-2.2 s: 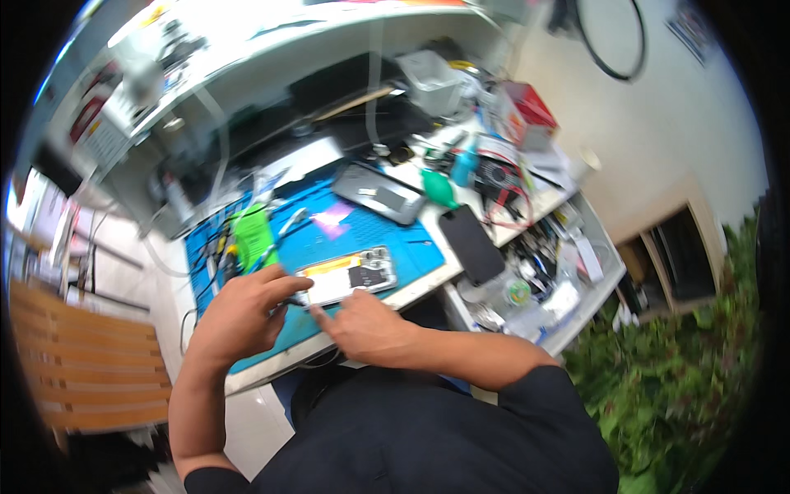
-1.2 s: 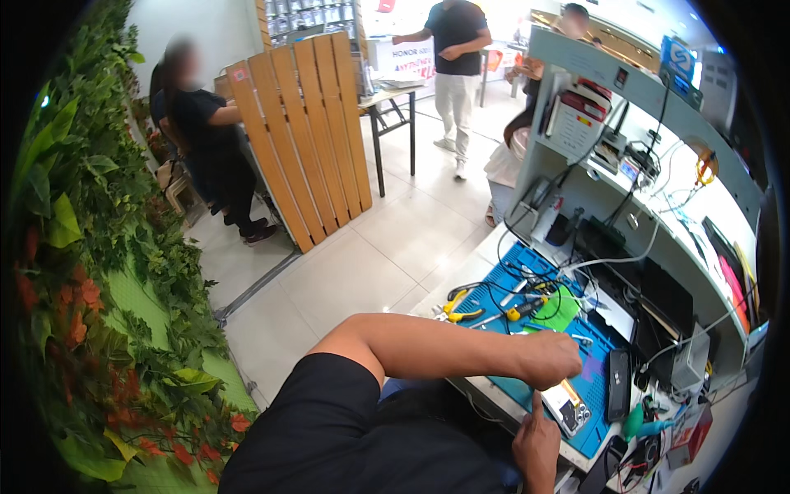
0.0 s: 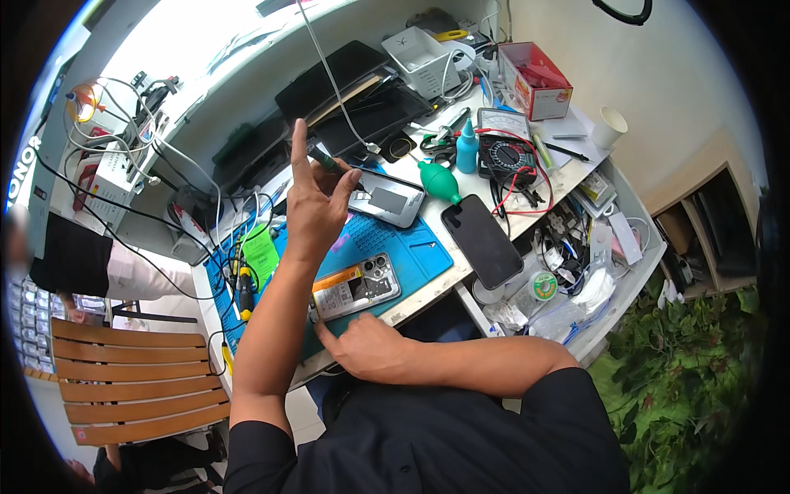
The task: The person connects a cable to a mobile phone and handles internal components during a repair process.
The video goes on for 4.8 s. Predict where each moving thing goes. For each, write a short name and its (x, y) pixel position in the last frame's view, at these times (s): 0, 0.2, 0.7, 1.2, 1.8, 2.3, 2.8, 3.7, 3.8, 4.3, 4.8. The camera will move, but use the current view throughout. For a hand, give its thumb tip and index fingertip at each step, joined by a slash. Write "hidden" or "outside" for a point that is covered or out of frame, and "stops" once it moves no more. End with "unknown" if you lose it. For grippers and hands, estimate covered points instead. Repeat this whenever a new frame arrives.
black and green precision screwdriver: (331, 164) (344, 171) (333, 172) (354, 180) (274, 235) (271, 294) (266, 276) stops
left hand: (354, 175)/(295, 126) (368, 185)/(323, 130) (361, 182)/(312, 132) (376, 187)/(332, 135) (293, 233)/(242, 205) (278, 290)/(238, 270) (274, 273)/(235, 259) (278, 276)/(237, 260) stops
right hand: (345, 352)/(318, 318) (343, 353)/(318, 319) (346, 352)/(326, 322) (348, 351)/(327, 321) (361, 340)/(337, 318) (359, 341)/(346, 326) (351, 327)/(340, 310) (351, 328)/(339, 309) (349, 326)/(337, 307) (337, 292)/(313, 280) (338, 293)/(318, 283)

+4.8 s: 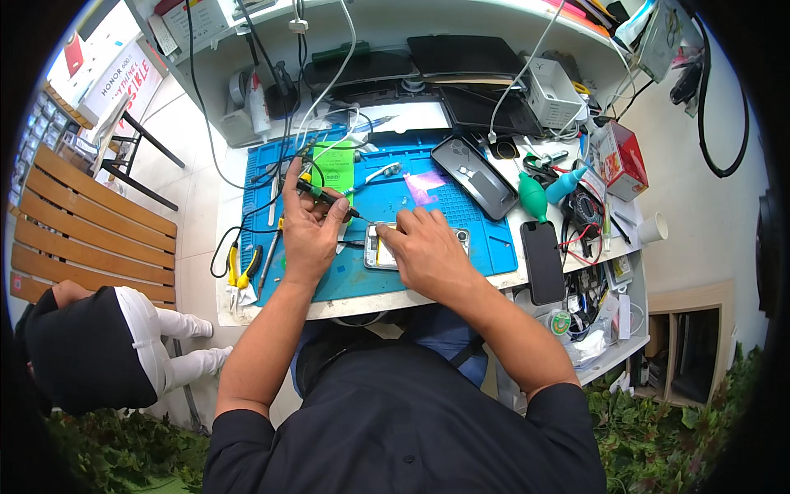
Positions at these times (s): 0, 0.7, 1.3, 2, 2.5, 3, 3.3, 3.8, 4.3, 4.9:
black and green precision screwdriver: (330, 199) (320, 198) (325, 199) (323, 201) (316, 200) (326, 201) (340, 199) (350, 197) (358, 197) (356, 200)
left hand: (345, 202)/(300, 161) (334, 198)/(286, 164) (339, 199)/(293, 162) (337, 203)/(285, 162) (341, 204)/(277, 160) (352, 208)/(291, 158) (365, 212)/(327, 156) (370, 211)/(350, 156) (361, 207)/(366, 193) (362, 209)/(384, 193)
right hand: (395, 246)/(380, 227) (374, 228)/(383, 221) (377, 224)/(386, 210) (372, 225)/(375, 218) (370, 224)/(381, 220) (372, 227)/(385, 223) (370, 237)/(384, 218) (386, 288)/(398, 260) (381, 274)/(389, 248) (366, 317)/(364, 284)

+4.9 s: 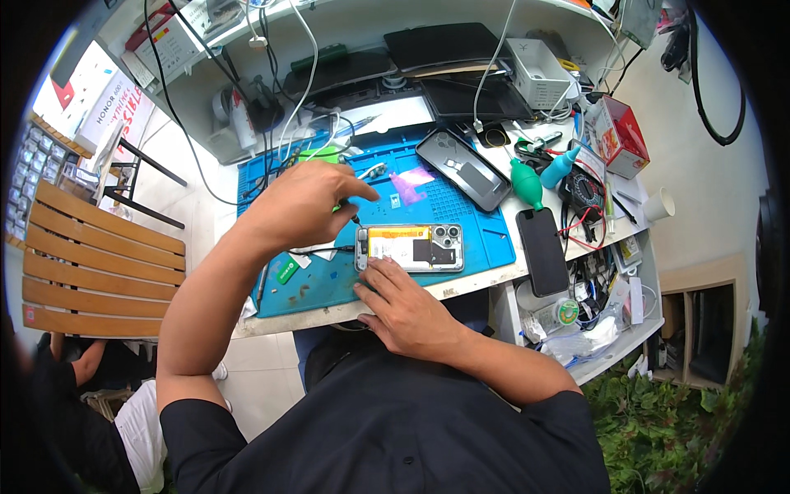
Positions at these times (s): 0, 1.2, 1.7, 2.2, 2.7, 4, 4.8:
black and green precision screwdriver: (342, 206) (348, 178) (332, 189) (332, 191) (330, 191) (345, 207) (354, 184)
left hand: (348, 214)/(370, 196) (361, 193)/(334, 135) (346, 188)/(314, 155) (345, 190)/(317, 158) (345, 190)/(313, 157) (354, 215)/(372, 192) (368, 199)/(342, 134)
right hand: (364, 321)/(359, 289) (357, 293)/(373, 237) (363, 288)/(377, 245) (369, 283)/(378, 250) unknown

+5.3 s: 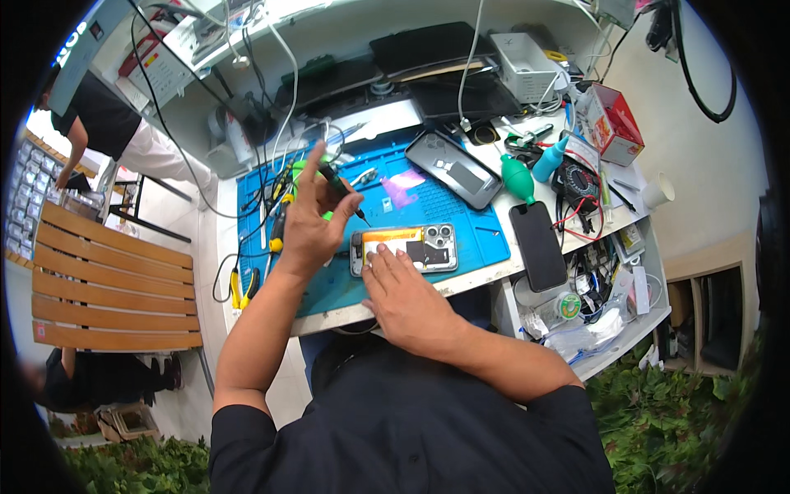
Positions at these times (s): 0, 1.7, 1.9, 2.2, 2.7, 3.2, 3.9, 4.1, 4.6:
black and green precision screwdriver: (342, 191) (333, 260) (330, 254) (335, 256) (332, 256) (330, 190) (314, 207) (318, 220) (317, 221)
left hand: (355, 201)/(319, 146) (346, 268)/(346, 252) (334, 260)/(352, 241) (346, 258)/(363, 238) (343, 265)/(367, 218) (355, 208)/(317, 156) (331, 209)/(290, 174) (332, 217)/(294, 188) (332, 218)/(295, 189)

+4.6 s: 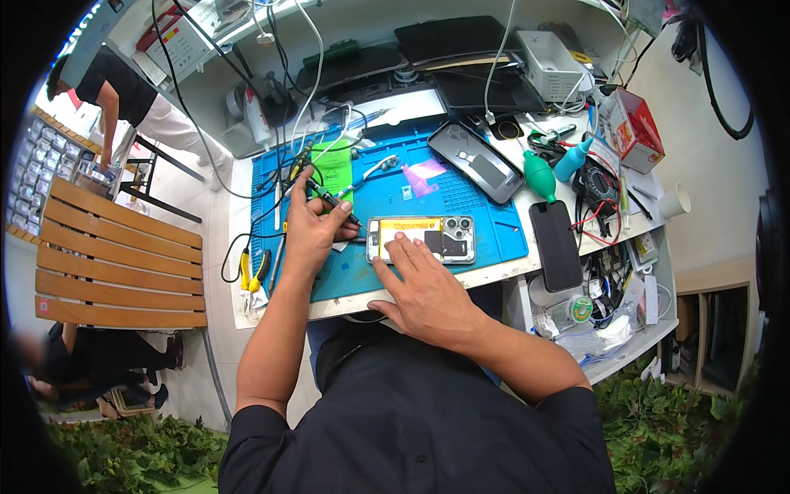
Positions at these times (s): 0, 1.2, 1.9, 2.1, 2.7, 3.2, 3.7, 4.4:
black and green precision screwdriver: (333, 205) (344, 224) (350, 214) (351, 216) (340, 184) (356, 165) (356, 167) (427, 206)
left hand: (349, 202)/(312, 172) (364, 233)/(340, 200) (362, 226)/(384, 203) (360, 223)/(379, 200) (352, 197)/(346, 129) (369, 170)/(344, 131) (373, 167)/(338, 123) (450, 208)/(418, 166)
right hand: (373, 304)/(380, 256) (376, 302)/(381, 257) (418, 277)/(418, 223) (463, 259)/(462, 200) (467, 262)/(467, 210) (465, 263)/(466, 214) (462, 263)/(463, 207) (468, 284)/(473, 254)

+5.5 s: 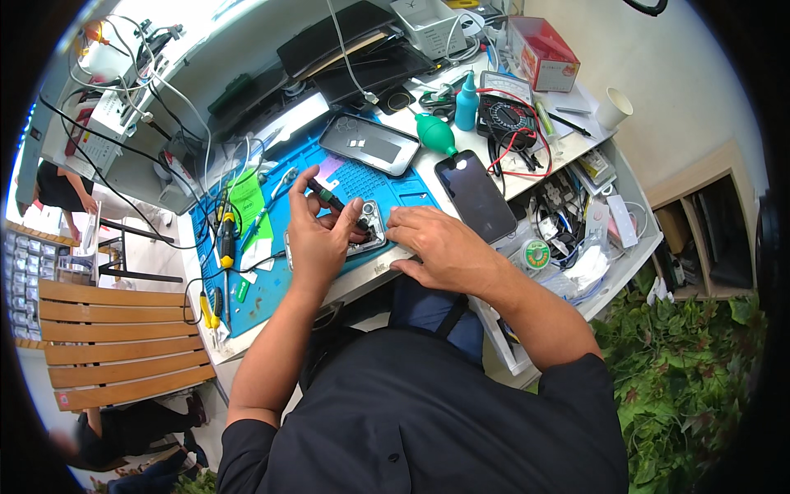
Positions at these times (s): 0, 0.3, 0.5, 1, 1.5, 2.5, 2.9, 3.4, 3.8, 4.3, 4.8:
black and green precision screwdriver: (337, 205) (342, 215) (355, 237) (299, 223) (235, 207) (312, 237) (333, 212) (335, 219) hidden hidden hidden
left hand: (359, 203)/(316, 169) (368, 227)/(327, 189) (369, 244)/(351, 218) (383, 236)/(395, 219) (233, 193)/(190, 115) (300, 236)/(310, 219) (352, 221)/(283, 177) (358, 225)/(300, 184) (386, 243)/(374, 207) (396, 232)/(400, 209) (411, 222)/(411, 169)
right hand: (398, 266)/(395, 240) (399, 266)/(394, 236) (399, 265)/(391, 236) (416, 264)/(405, 244) (416, 256)/(407, 232) (415, 268)/(403, 238) (409, 282)/(396, 248) (410, 281)/(394, 248) (419, 277)/(397, 246) (424, 271)/(405, 241) (425, 265)/(405, 236)

